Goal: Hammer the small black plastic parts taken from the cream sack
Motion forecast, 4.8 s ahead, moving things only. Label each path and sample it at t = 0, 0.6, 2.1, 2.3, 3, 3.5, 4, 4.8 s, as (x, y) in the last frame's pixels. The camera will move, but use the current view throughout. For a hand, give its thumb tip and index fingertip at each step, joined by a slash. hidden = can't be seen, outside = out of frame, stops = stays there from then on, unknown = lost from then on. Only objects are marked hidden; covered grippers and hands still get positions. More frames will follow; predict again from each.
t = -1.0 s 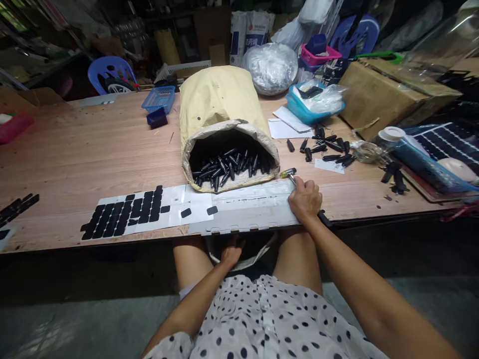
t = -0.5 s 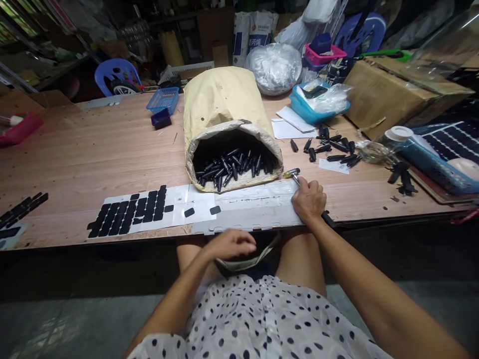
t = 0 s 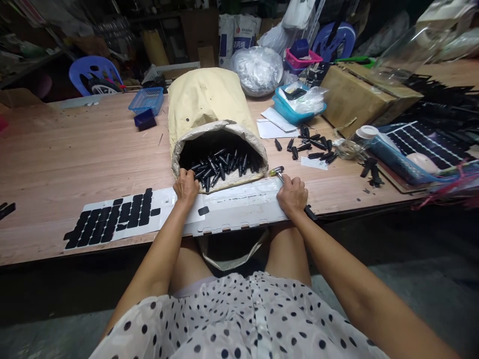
left hand: (195, 181)/(196, 176) (253, 191)/(255, 188) (258, 193)/(258, 190) (257, 192)/(258, 189) (233, 241)/(236, 237) (242, 236)/(246, 234) (222, 173)/(223, 177) (252, 189)/(253, 186)

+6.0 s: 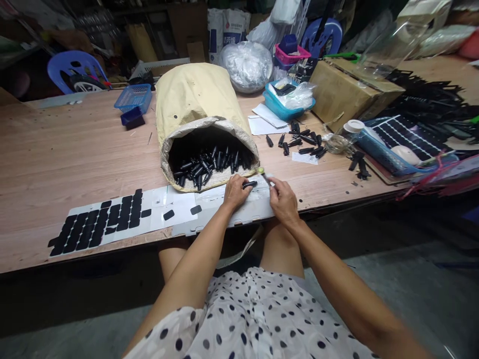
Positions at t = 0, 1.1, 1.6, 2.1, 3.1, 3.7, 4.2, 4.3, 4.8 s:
small yellow-faced hammer: (268, 182) (278, 172) (277, 172) (277, 172) (277, 172) (276, 172) (276, 172) (275, 171) (279, 176)
left hand: (249, 187)/(249, 185) (233, 243)/(234, 240) unknown
right hand: (272, 188)/(265, 179) (278, 179)/(279, 171) (278, 179)/(279, 171) (278, 179)/(279, 172) (277, 179)/(278, 172) (277, 180)/(277, 172) (276, 179)/(277, 171) (276, 179)/(277, 172) (281, 183)/(276, 173)

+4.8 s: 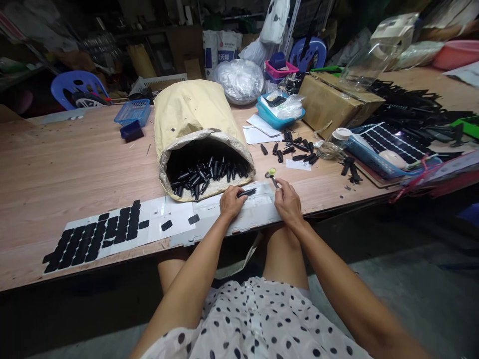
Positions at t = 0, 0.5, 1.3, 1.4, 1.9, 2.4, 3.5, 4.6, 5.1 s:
small yellow-faced hammer: (275, 182) (260, 196) (277, 178) (278, 176) (278, 177) (278, 177) (277, 177) (263, 195) (257, 199)
left hand: (244, 196)/(244, 193) (244, 196)/(245, 193) (245, 195)/(245, 194) (247, 193)/(247, 194) (236, 254)/(238, 250) (244, 272)/(244, 263) (238, 198)/(241, 189) (246, 196)/(246, 194) (246, 196)/(246, 194)
right hand: (278, 189)/(272, 180) (262, 200)/(254, 191) (280, 183)/(277, 177) (279, 183)/(278, 177) (279, 183)/(279, 176) (279, 183)/(279, 177) (276, 182)/(277, 176) (264, 200)/(258, 192) (260, 201)/(253, 193)

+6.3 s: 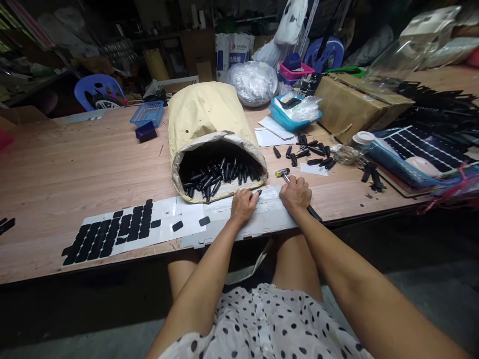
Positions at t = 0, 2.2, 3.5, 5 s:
small yellow-faced hammer: (287, 178) (287, 180) (285, 179) (272, 202)
right hand: (286, 184)/(288, 180) (287, 185)/(288, 182) (286, 185)/(286, 182) (276, 206)/(267, 197)

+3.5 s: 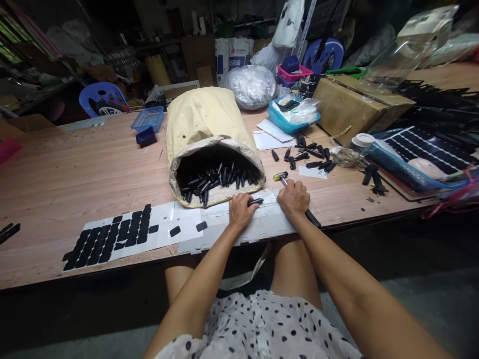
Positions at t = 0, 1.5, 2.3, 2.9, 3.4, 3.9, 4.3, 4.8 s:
small yellow-faced hammer: (284, 182) (271, 206) (288, 187) stops
bunch of black plastic parts: (255, 201) (256, 202) (256, 202) (240, 258) hidden hidden hidden hidden
left hand: (255, 205)/(254, 203) (255, 204)/(256, 202) (256, 203)/(255, 202) (244, 262)/(245, 257) (245, 288)/(244, 278) (207, 198)/(204, 197) (213, 200)/(214, 198) (207, 200)/(207, 195)
right hand: (285, 188)/(286, 185) (275, 210)/(266, 201) (290, 190)/(287, 184) (288, 189)/(289, 185) stops

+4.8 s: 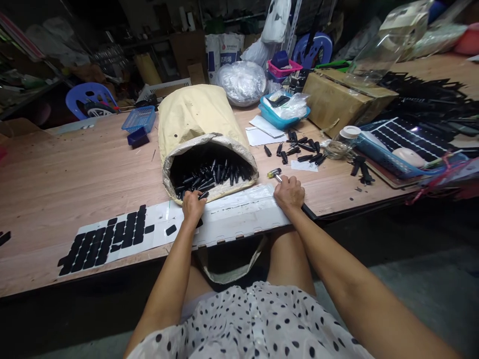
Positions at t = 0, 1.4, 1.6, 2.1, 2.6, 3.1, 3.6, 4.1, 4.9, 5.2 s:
small yellow-faced hammer: (278, 179) (262, 197) (259, 200) (282, 180) (282, 180) (281, 179) (280, 180) (279, 180) (266, 193) (262, 199)
bunch of black plastic parts: (202, 195) (249, 195) (247, 198) (250, 197) (262, 269) hidden hidden hidden hidden hidden
bunch of black plastic parts: hidden hidden hidden hidden hidden hidden hidden (230, 192) (250, 196) (249, 195)
left hand: (202, 199)/(202, 194) (249, 199)/(250, 196) (249, 200)/(250, 196) (251, 199)/(250, 197) (257, 268)/(260, 262) (236, 261)/(239, 252) (203, 191)/(206, 190) (223, 196)/(226, 194) (245, 200)/(248, 197) (245, 199)/(249, 196)
right hand: (279, 184)/(280, 181) (264, 203)/(256, 193) (262, 203)/(255, 194) (284, 185)/(282, 179) (282, 185)/(283, 180) (281, 186)/(283, 180) (280, 186)/(281, 180) (280, 185)/(281, 180) (271, 198)/(264, 187) (266, 204)/(258, 194)

